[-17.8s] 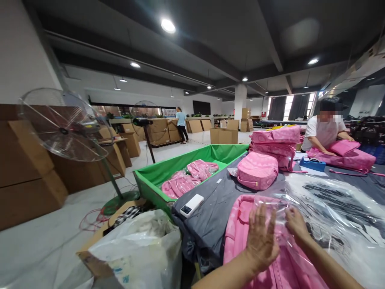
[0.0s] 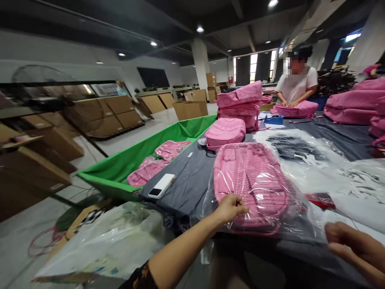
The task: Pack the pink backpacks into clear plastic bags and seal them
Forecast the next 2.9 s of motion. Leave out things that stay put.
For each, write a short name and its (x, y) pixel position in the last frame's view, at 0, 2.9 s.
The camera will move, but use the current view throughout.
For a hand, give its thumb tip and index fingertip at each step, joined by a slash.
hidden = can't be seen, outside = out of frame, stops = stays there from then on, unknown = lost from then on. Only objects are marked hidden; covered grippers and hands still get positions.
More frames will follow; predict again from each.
left hand: (249, 210)/(241, 211) (228, 203)/(226, 206)
right hand: (310, 235)/(322, 243) (243, 211)/(251, 219)

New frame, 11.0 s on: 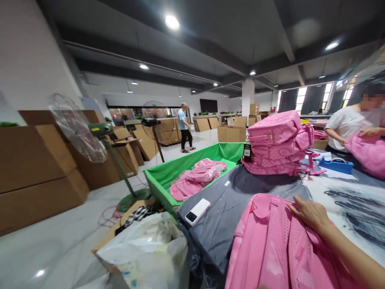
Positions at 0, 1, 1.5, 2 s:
pink backpack: (283, 249) (288, 241) (293, 262) (291, 242)
right hand: (287, 204)/(293, 206) (298, 191)/(302, 200) unknown

